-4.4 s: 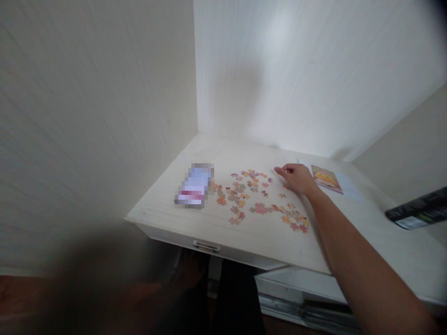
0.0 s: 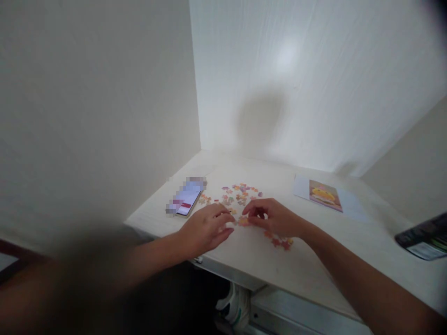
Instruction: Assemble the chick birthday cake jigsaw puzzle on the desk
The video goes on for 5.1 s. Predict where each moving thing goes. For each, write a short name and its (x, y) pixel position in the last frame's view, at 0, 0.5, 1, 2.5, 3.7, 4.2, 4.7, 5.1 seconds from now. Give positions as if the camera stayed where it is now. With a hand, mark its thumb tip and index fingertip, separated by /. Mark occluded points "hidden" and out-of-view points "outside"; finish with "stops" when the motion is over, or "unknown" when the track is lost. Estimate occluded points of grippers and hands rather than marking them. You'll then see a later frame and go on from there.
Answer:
yellow-orange puzzle piece: (243, 221) (247, 227) (246, 230) stops
left hand: (231, 232)/(233, 225) (238, 230)/(241, 231) (240, 232)/(241, 235) (242, 229)/(244, 230) (235, 219)/(240, 217) (239, 193)/(248, 189) (235, 193)/(242, 191) (230, 191)/(235, 191)
right hand: (249, 220)/(244, 220) (254, 229)/(247, 229) (253, 234)/(247, 233) (250, 232)/(247, 230) (253, 204)/(246, 197) (251, 205)/(244, 194) (252, 206)/(245, 200) (256, 202)/(251, 200)

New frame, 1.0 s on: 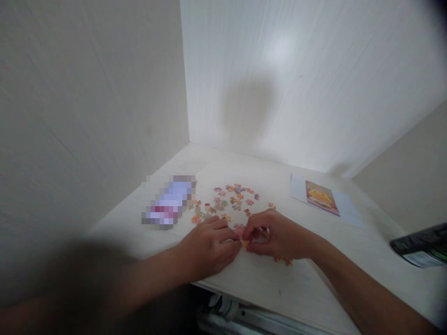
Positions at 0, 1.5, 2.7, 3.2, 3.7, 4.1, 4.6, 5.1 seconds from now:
left hand: (237, 247)/(239, 250) (240, 243)/(241, 242) (231, 230)/(237, 227) (234, 195)/(245, 190) (229, 195)/(238, 193) (224, 192)/(229, 192) (219, 189)/(227, 187) (219, 192)/(232, 189)
right hand: (253, 249)/(246, 247) (248, 244)/(244, 241) (251, 210)/(243, 200) (249, 210)/(240, 196) (250, 211)/(241, 203) (254, 205)/(248, 203) (267, 196)/(260, 190) (271, 191)/(265, 187)

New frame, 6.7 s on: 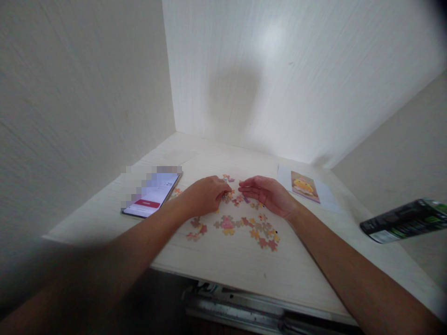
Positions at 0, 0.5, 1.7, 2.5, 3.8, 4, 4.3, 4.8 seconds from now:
pale pink and yellow puzzle piece: hidden hidden hidden hidden hidden (252, 209) (233, 209) (227, 217)
left hand: (223, 193)/(231, 195) (223, 193)/(231, 195) (214, 177)/(219, 177) (199, 191)/(205, 191) outside outside/(218, 298) (216, 293)/(232, 250) (216, 287)/(229, 242)
right hand: (254, 179)/(247, 185) (254, 228)/(245, 218) (247, 205)/(248, 204) (266, 241)/(261, 232) (259, 234)/(250, 221) (251, 212)/(245, 203) (234, 212)/(232, 209) (229, 215)/(228, 218)

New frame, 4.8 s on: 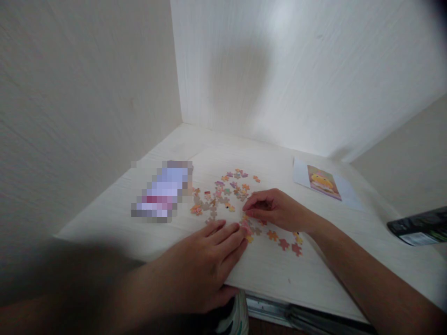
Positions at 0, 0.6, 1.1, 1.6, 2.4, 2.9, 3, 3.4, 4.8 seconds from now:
yellow puzzle piece with black chick eye: (298, 236) (298, 236) (298, 236) (298, 236) (298, 236) (298, 236) (298, 236) (298, 236) (247, 227)
left hand: (238, 292)/(249, 244) (238, 293)/(248, 243) (238, 292)/(249, 242) (238, 292)/(248, 242) (235, 291)/(245, 241) (237, 291)/(246, 241) (237, 291)/(246, 242) (238, 290)/(244, 243) (239, 291)/(242, 235)
right hand: (247, 214)/(245, 217) (247, 217)/(242, 219) (246, 216)/(240, 221) (266, 185)/(261, 183) (275, 241)/(274, 241) (278, 187)/(273, 188) (277, 189)/(272, 189) (285, 195)/(286, 198) (254, 229)/(245, 228)

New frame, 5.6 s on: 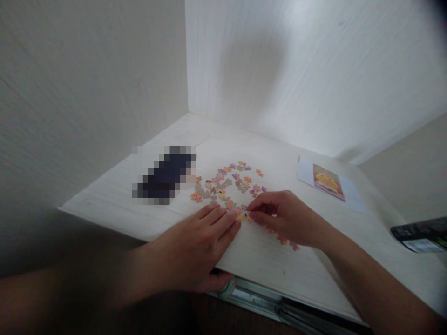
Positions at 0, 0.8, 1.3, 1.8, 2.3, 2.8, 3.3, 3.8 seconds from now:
yellow puzzle piece with black chick eye: (245, 216) (245, 213) (247, 215) (243, 229) hidden hidden hidden hidden
left hand: (232, 275)/(239, 225) (232, 274)/(240, 227) (232, 276)/(242, 227) (237, 234)/(241, 229) (228, 230)/(233, 230) (229, 231)/(232, 231) (229, 234)/(230, 235) (232, 242)/(231, 237)
right hand: (252, 215)/(248, 218) (250, 212)/(250, 215) (251, 213)/(249, 211) (244, 227)/(241, 217) (244, 221)/(237, 214) (240, 232)/(234, 219) stops

